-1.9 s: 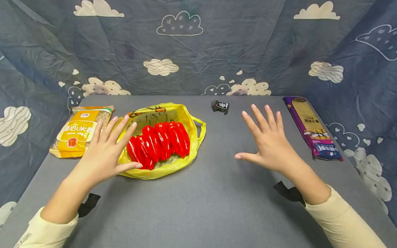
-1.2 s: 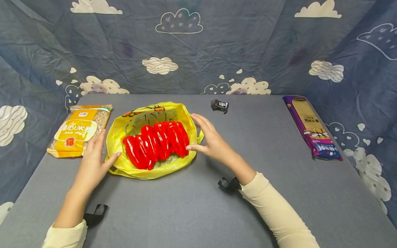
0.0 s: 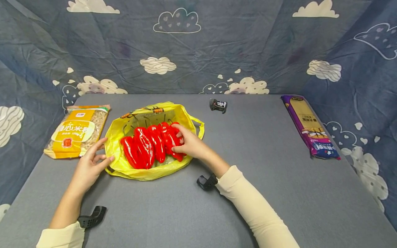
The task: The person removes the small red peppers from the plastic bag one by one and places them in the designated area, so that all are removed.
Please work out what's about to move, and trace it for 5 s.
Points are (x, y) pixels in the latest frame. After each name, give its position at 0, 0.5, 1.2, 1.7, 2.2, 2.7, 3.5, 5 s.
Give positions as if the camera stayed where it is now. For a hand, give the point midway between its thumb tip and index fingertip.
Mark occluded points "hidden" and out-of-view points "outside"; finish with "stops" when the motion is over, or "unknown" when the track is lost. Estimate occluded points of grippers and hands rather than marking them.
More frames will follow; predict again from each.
small red pepper: (173, 143) (172, 145) (205, 128) (222, 135) stops
small red pepper: (176, 128) (176, 128) (176, 128) (176, 128) (176, 128) (176, 128) (176, 128) (181, 138)
right hand: (178, 137) (172, 140) (210, 127) (228, 132) (228, 132) (228, 126) (186, 135) (187, 140)

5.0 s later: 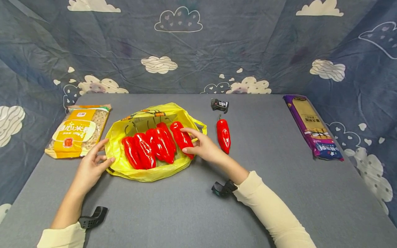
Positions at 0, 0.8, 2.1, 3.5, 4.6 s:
small red pepper: (182, 139) (238, 134) stops
small red pepper: (164, 146) (164, 146) (164, 146) (162, 145) (214, 131)
right hand: (188, 140) (245, 134) (238, 130) (169, 145) (221, 132)

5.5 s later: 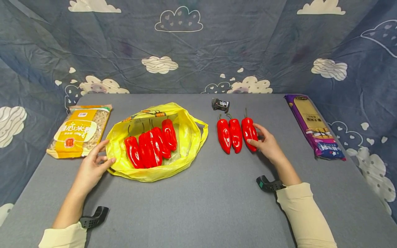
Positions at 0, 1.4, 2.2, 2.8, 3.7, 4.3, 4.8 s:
small red pepper: (169, 135) (169, 135) (169, 134) (166, 134) (169, 136) (212, 130) (267, 128)
right hand: (255, 132) (195, 130) (175, 134) (173, 137) (182, 139) (225, 135) (276, 133)

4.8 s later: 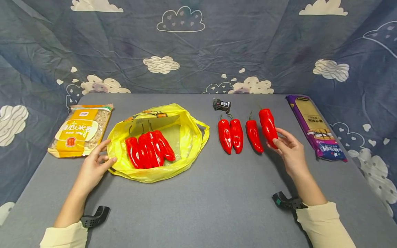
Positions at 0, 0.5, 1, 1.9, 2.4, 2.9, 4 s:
small red pepper: (269, 128) (263, 136) stops
right hand: (277, 134) (273, 141) (270, 140) (271, 138) (260, 127) (197, 130) (156, 143)

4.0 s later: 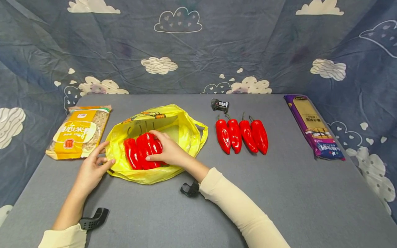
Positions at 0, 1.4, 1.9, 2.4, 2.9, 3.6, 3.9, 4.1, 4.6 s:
small red pepper: (153, 149) (225, 147) (235, 169) (236, 171) (239, 169) (233, 159) stops
right hand: (155, 144) (232, 140) (241, 160) (239, 162) (242, 158) (190, 135) (172, 141) (167, 144) (165, 146)

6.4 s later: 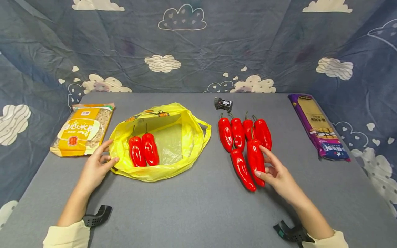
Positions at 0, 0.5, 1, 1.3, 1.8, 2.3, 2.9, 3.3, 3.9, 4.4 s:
small red pepper: (150, 149) (150, 149) (150, 149) (150, 149) (150, 149) (150, 149) (150, 149) (150, 148) (158, 145) (178, 148)
right hand: (262, 160) (260, 166) (258, 164) (260, 161) (221, 139) (169, 143) (155, 145) (152, 147) (161, 142) (184, 146)

